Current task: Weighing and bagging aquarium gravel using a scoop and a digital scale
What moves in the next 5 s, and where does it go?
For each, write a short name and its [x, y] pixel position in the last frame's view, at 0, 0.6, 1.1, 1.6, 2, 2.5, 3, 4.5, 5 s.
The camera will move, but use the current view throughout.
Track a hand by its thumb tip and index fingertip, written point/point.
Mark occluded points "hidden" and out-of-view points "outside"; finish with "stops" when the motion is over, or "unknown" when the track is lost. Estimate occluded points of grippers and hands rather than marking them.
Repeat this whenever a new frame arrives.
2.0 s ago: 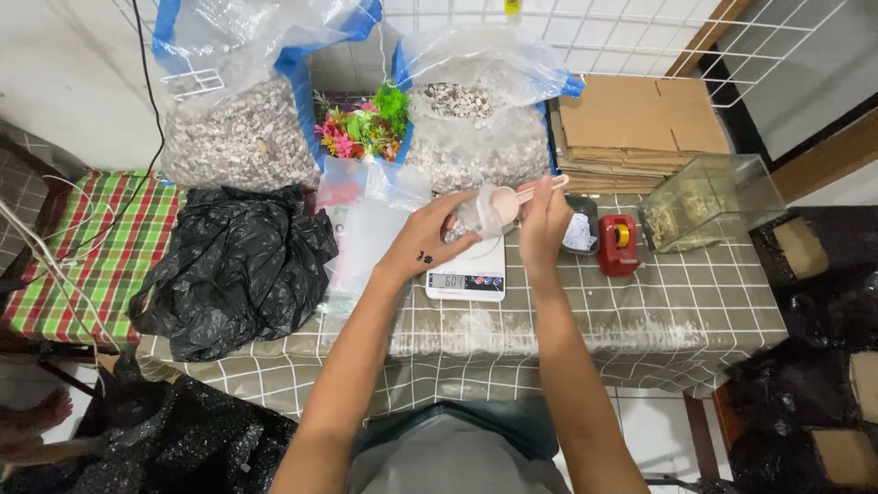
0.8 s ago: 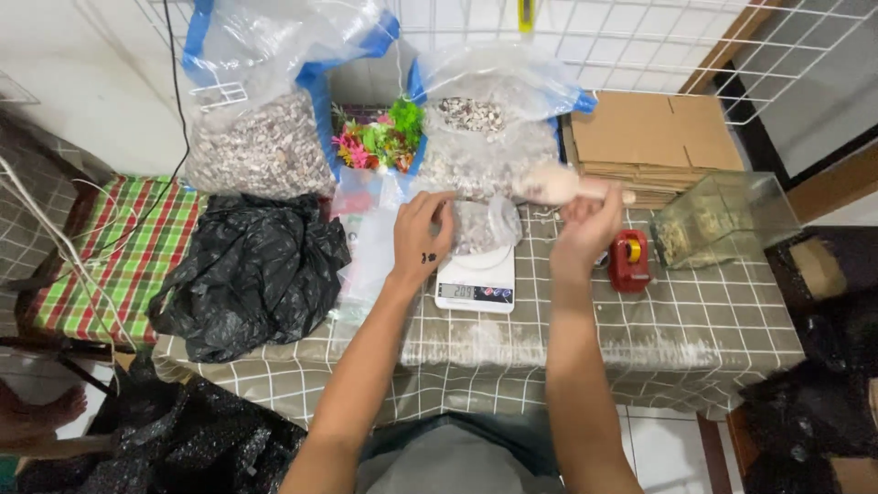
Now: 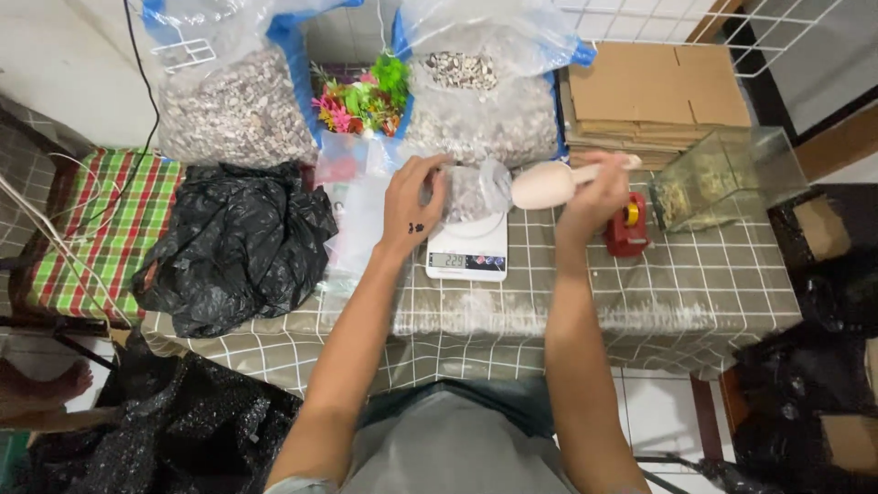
pale pink plastic scoop: [562, 180] [525, 180] [515, 181] [519, 179] [532, 178] [553, 125] [560, 143] [519, 183] [521, 175]
left hand: [442, 173]/[453, 161] [466, 209]/[469, 179] [488, 232]/[479, 174] [496, 223]/[483, 167] [480, 201]/[495, 180] [449, 196]/[464, 190] [442, 178]/[456, 161] [462, 219]/[466, 181] [462, 216]/[469, 158]
right hand: [618, 162]/[576, 161] [557, 166]/[532, 172] [542, 159]/[521, 173] [549, 158]/[524, 170] [572, 153]/[544, 164] [587, 129]/[574, 123] [602, 149]/[586, 140] [542, 166]/[528, 176] [556, 158]/[529, 164]

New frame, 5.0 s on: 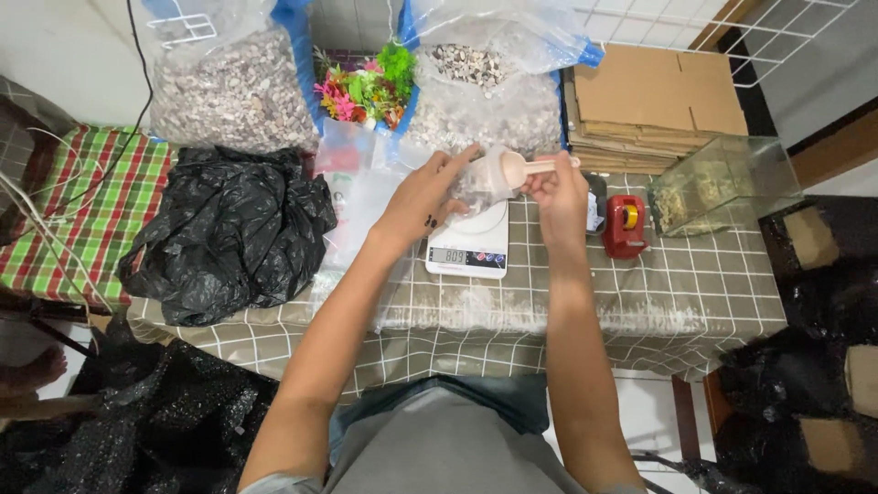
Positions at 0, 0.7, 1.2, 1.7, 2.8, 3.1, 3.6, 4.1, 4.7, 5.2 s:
pale pink plastic scoop: [527, 167] [553, 80] [560, 115] [587, 159] [529, 177] [546, 175] [542, 58] [583, 154] [533, 180] [527, 178]
empty clear plastic bag: [368, 213] [378, 228] [379, 223] [380, 225] [377, 215] stops
left hand: [466, 207]/[476, 147] [401, 200]/[390, 178] [388, 239]/[396, 189] [407, 199]/[403, 177] [483, 220]/[518, 167] [468, 187]/[479, 185] [441, 161]/[461, 155] [446, 154]/[456, 150] [467, 222]/[478, 181] [472, 217]/[475, 170]
right hand: [564, 152]/[535, 157] [596, 94]/[583, 88] [598, 119]/[584, 110] [650, 146]/[613, 148] [567, 161]/[534, 168] [601, 164]/[568, 164] [546, 92]/[546, 65] [635, 154]/[611, 146] [572, 169]/[546, 171] [564, 163]/[532, 169]

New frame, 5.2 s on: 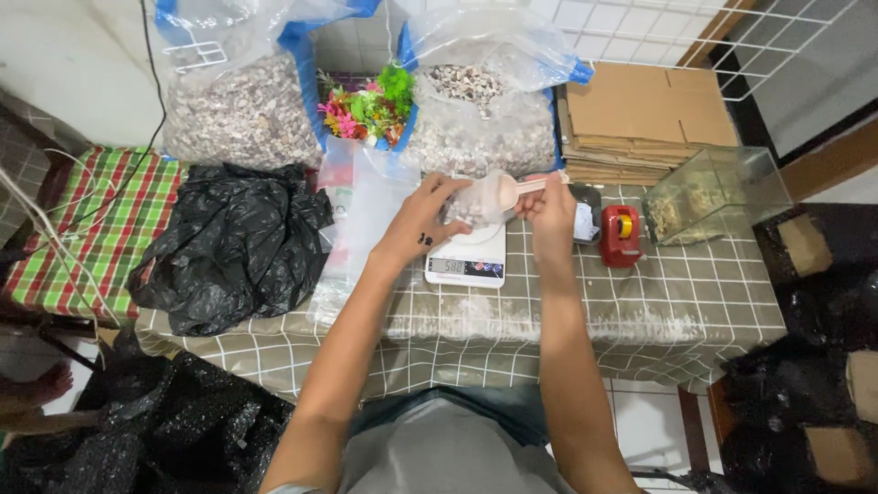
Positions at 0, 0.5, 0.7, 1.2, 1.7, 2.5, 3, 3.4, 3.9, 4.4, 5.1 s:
pale pink plastic scoop: [521, 188] [572, 187] [569, 179] [537, 80] [553, 190] [521, 188] [556, 186] [574, 168] [534, 77] [571, 169] [523, 190]
small clear bag of gravel: [476, 202] [480, 200] [480, 200] [480, 200] [494, 197] [475, 196] stops
left hand: [469, 226]/[471, 181] [451, 185]/[466, 146] [447, 176]/[459, 146] [436, 171]/[446, 151] [502, 169]/[496, 172] [462, 219]/[466, 189] [449, 202]/[455, 179] [443, 172]/[444, 161] [440, 165]/[447, 160] [450, 187]/[453, 175] [462, 232]/[465, 192]
right hand: [557, 173]/[526, 180] [631, 179]/[598, 176] [629, 176]/[599, 171] [543, 109]/[542, 89] [598, 184]/[576, 184] [557, 176]/[528, 180] [606, 179]/[581, 178] [631, 167]/[604, 164] [557, 93]/[555, 76] [618, 157]/[597, 160] [554, 176]/[531, 181]

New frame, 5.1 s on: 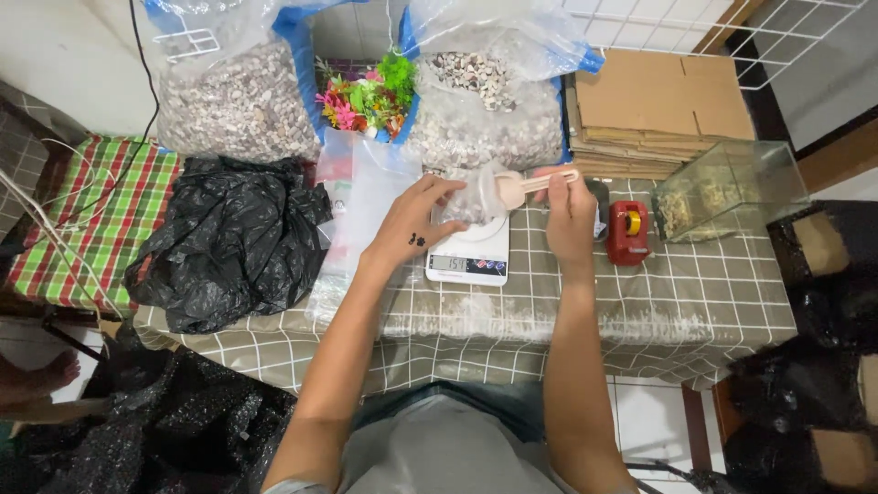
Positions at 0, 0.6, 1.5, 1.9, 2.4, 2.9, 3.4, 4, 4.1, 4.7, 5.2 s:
pale pink plastic scoop: [525, 185] [549, 182] [539, 75] [557, 106] [529, 87] [539, 77] [522, 100] [565, 151] [569, 167] stops
left hand: [462, 229]/[465, 187] [449, 202]/[451, 173] [447, 150]/[453, 146] [462, 131]/[470, 115] [466, 137]/[471, 125] [465, 137]/[471, 125] [463, 136]/[473, 124] [462, 135]/[469, 119] [462, 135]/[467, 123] [414, 200]/[410, 186] [408, 189]/[411, 174]
right hand: [558, 171]/[534, 175] [594, 173]/[569, 175] [559, 92]/[555, 74] [583, 101]/[572, 109] [546, 78]/[543, 83] [558, 81]/[554, 76] [558, 101]/[546, 99] [620, 147]/[599, 148] [620, 156]/[597, 159] [628, 169]/[607, 164] [628, 162]/[605, 158]

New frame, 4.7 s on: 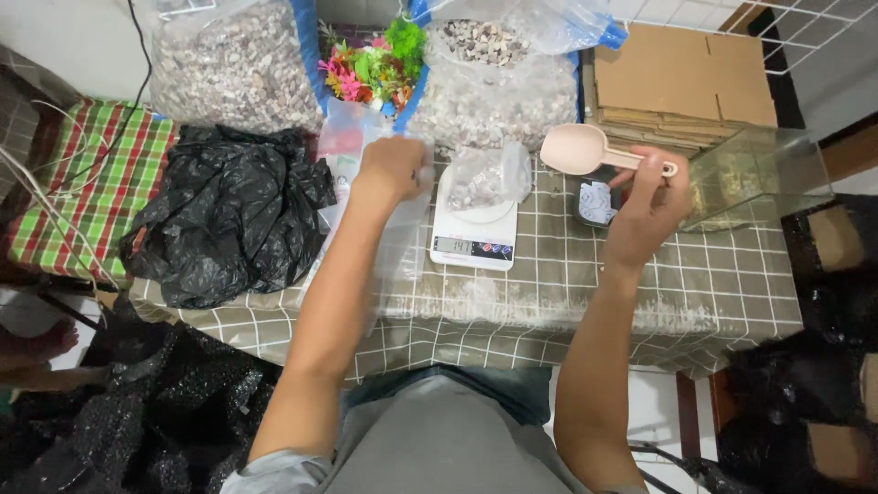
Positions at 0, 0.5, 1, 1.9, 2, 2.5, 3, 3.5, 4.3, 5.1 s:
pale pink plastic scoop: [597, 154] [592, 150] [557, 89] [587, 154] [567, 166] [598, 163] [537, 159] [543, 70] [564, 108] [554, 65]
left hand: [423, 180]/[419, 165] [418, 168]/[422, 153] [470, 117]/[481, 100] [451, 139]/[469, 124] [455, 144]/[472, 130] [460, 150]/[476, 133] [497, 171]/[525, 139] [496, 72]/[529, 46] [535, 95]/[559, 81] [473, 93]/[478, 81]
right hand: [656, 157]/[632, 150] [655, 149]/[631, 144] [591, 86]/[579, 86] [642, 137]/[617, 144] [610, 152]/[594, 158] [669, 157]/[636, 154] [586, 113]/[558, 107] [557, 73]/[567, 54] [598, 71]/[579, 75] [575, 54]/[561, 69]

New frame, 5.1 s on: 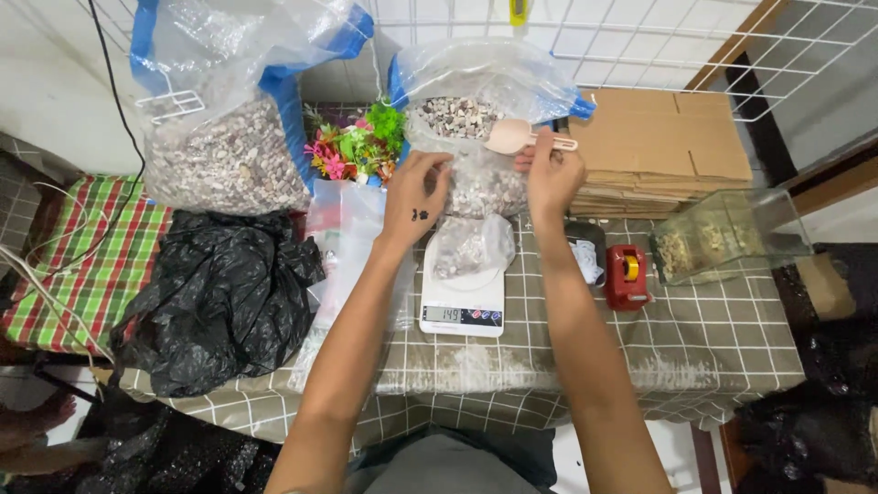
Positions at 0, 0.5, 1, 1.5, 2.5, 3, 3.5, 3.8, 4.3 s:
pale pink plastic scoop: [525, 137] [545, 148] [560, 222] [600, 218] [529, 211] [532, 230] [519, 236] [535, 234] [565, 229]
left hand: [448, 170]/[453, 158] [449, 176]/[452, 164] [449, 182]/[456, 167] [392, 266]/[391, 249] [480, 244]/[476, 196] [464, 287]/[463, 223] [462, 282]/[464, 225] [462, 283]/[463, 227] [441, 246]/[442, 214]
right hand: [544, 128]/[532, 141] [579, 142]/[556, 155] [592, 205]/[577, 214] [641, 217]/[628, 214] [563, 195]/[545, 185] [558, 218]/[546, 219] [540, 225]/[525, 230] [566, 226]/[548, 227] [609, 224]/[590, 221]

